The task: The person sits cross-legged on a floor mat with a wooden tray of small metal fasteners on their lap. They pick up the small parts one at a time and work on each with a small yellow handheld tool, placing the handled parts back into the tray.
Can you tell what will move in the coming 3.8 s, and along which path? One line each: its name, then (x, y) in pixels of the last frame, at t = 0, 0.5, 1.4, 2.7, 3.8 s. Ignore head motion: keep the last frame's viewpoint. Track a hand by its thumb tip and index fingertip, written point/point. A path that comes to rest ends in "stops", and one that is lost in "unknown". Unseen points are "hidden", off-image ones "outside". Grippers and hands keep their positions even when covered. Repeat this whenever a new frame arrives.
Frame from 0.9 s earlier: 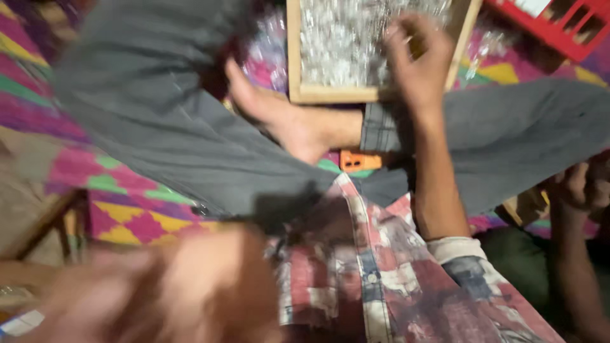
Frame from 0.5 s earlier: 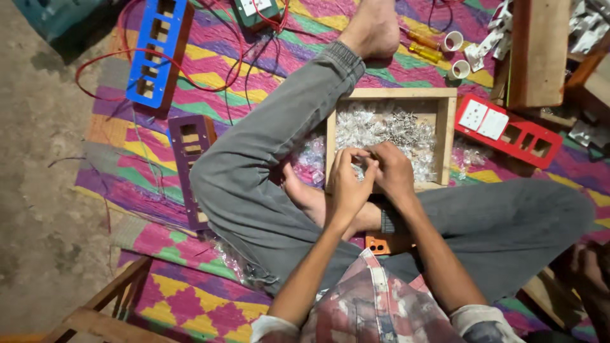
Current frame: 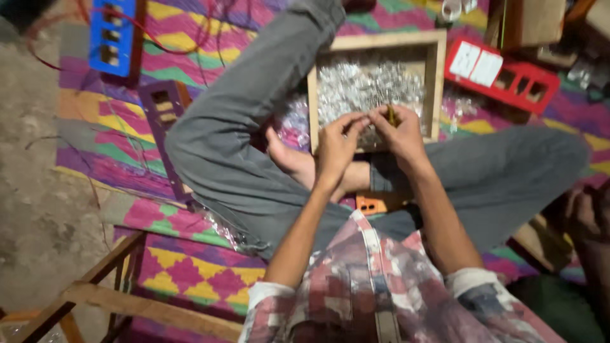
small yellow hand tool: (392, 116) (418, 106) (371, 123) hidden hidden
small clear plastic part: hidden hidden (352, 120) (324, 121) (341, 119)
left hand: (365, 121)/(365, 113) (293, 116)/(286, 111) (349, 124)/(347, 116) (330, 121)/(329, 118) (334, 130)/(340, 114)
right hand: (371, 114)/(370, 118) (397, 99)/(398, 98) (357, 121)/(358, 119) (357, 116)/(351, 111) (345, 125)/(342, 122)

